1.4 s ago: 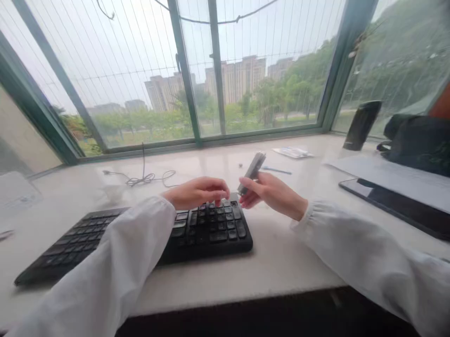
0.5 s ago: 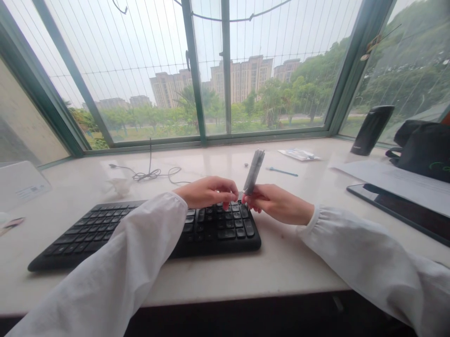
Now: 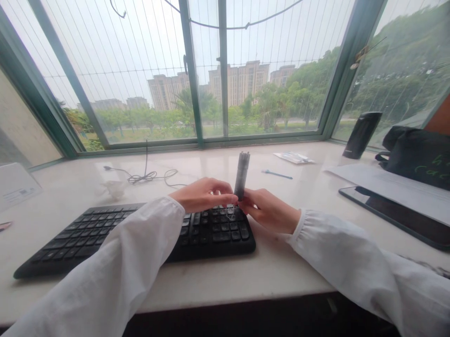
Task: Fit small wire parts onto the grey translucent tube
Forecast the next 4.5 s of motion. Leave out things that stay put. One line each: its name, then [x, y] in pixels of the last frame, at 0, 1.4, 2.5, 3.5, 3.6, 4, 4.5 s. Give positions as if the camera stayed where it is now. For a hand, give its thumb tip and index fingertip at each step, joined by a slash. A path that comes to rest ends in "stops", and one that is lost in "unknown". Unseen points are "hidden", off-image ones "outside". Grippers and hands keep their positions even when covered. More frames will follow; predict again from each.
grey translucent keycap puller with wire loops: [242, 175] [247, 175] [244, 180] [246, 180] [247, 181] [251, 194] [249, 184]
left hand: [238, 201]/[231, 206] [238, 203]/[235, 208] [238, 212]/[236, 209] [247, 250]/[248, 208] [247, 251]/[248, 208] [248, 250]/[246, 214] [246, 249]/[246, 209]
right hand: [240, 204]/[237, 207] [236, 199]/[239, 205] [240, 204]/[230, 205] [239, 208]/[234, 208] [238, 211]/[234, 209] [237, 226]/[235, 216] [237, 215]/[238, 216]

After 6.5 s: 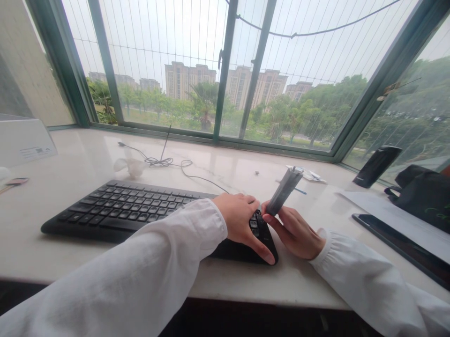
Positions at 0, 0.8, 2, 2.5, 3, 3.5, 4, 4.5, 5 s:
grey translucent keycap puller with wire loops: [283, 192] [284, 192] hidden [307, 174] [286, 172] [246, 157] [243, 156] stops
left hand: [274, 260]/[265, 209] [275, 265]/[266, 206] [273, 264]/[262, 207] [276, 266]/[262, 206] [263, 195]/[257, 187] [246, 176]/[240, 175] [242, 175]/[236, 173] stops

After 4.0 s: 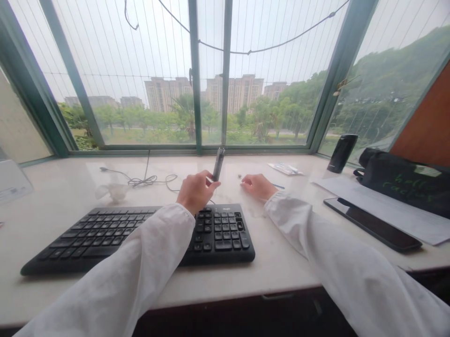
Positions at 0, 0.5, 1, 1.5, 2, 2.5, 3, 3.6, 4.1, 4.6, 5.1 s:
grey translucent keycap puller with wire loops: [218, 165] [219, 165] [219, 167] [220, 166] [220, 166] [220, 167] [247, 174] [267, 189] [265, 187] [259, 192] [255, 192]
small dark keycap: hidden [243, 189] [245, 186] [241, 178] [243, 178] [241, 179] [244, 179] [248, 181] stops
left hand: [220, 182]/[214, 181] [219, 183]/[214, 182] [219, 183]/[214, 182] [220, 183]/[216, 182] [221, 182]/[216, 181] [221, 183]/[216, 181] [247, 201]/[239, 194] [248, 255]/[242, 234] [244, 250]/[240, 234] [253, 218]/[246, 220] [252, 220]/[247, 227]
right hand: [242, 184]/[241, 184] [244, 182]/[242, 186] [243, 190]/[244, 184] [240, 181]/[240, 177] [242, 181]/[242, 177] [242, 178]/[242, 173] [234, 188]/[232, 194] [256, 198]/[254, 206] [258, 188]/[252, 203] [251, 204]/[247, 213] [251, 224]/[247, 217]

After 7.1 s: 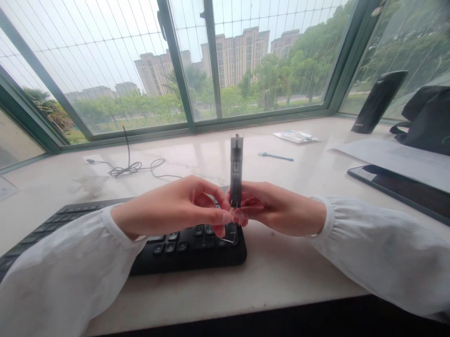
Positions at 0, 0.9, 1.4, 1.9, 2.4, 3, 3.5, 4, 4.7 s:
grey translucent keycap puller with wire loops: [236, 172] [231, 172] [230, 173] [234, 173] [256, 181] [247, 175] [244, 178] [236, 180] [240, 174]
left hand: [236, 219]/[230, 226] [228, 220]/[228, 223] [230, 230]/[225, 227] [229, 224]/[224, 229] [235, 253]/[226, 230] [244, 255]/[233, 225] [235, 257]/[224, 226] [234, 256]/[229, 230] [231, 264]/[222, 231]
right hand: [231, 214]/[225, 214] [228, 216]/[227, 211] [224, 217]/[220, 213] [230, 216]/[225, 216] [230, 227]/[232, 222] [232, 224]/[233, 216] [226, 219]/[232, 214] [227, 227]/[227, 219] [228, 221]/[227, 217]

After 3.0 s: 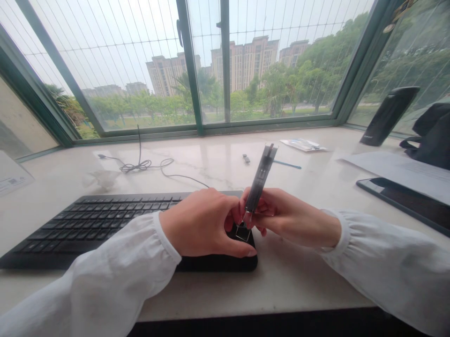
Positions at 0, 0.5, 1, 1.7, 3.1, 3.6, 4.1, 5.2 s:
grey translucent keycap puller with wire loops: [259, 180] [257, 182] [249, 183] [253, 178] [241, 201] [251, 211] [255, 224] [248, 223]
left hand: [255, 256]/[243, 227] [246, 258]/[235, 227] [245, 257]/[240, 232] [243, 264]/[232, 232] [241, 237]/[234, 232] [234, 232]/[237, 232] [230, 231]/[238, 233] [232, 230]/[239, 227]
right hand: [243, 226]/[244, 218] [239, 221]/[242, 217] [240, 228]/[238, 220] [240, 222]/[238, 219] [240, 235]/[242, 229] [249, 230]/[257, 235] [250, 239]/[249, 238] [239, 217]/[246, 234]

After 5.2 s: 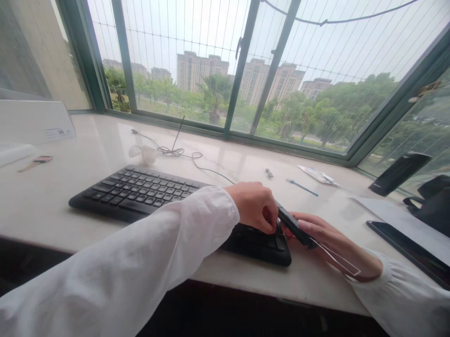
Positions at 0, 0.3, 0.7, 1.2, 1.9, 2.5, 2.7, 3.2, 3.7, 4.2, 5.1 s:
grey translucent keycap puller with wire loops: [295, 227] [303, 203] [305, 197] [321, 208] [321, 206] [324, 207] [320, 206] [301, 194] [299, 193] [286, 189] [300, 194]
left hand: [271, 229]/[274, 229] [272, 230]/[274, 227] [282, 255]/[273, 229] [286, 255]/[272, 230] [283, 230]/[271, 229] [278, 227]/[274, 225] [280, 228]/[274, 226] [278, 227]/[273, 224] [280, 224]/[272, 224] [276, 221]/[266, 220] [277, 225]/[275, 225]
right hand: [293, 219]/[286, 235] [299, 211]/[289, 210] [296, 208]/[290, 203] [297, 223]/[298, 215] [292, 228]/[287, 222] [295, 224]/[289, 221] [296, 220]/[288, 218] [288, 207]/[279, 213] [291, 208]/[280, 218] [281, 205]/[277, 217] [291, 214]/[284, 225]

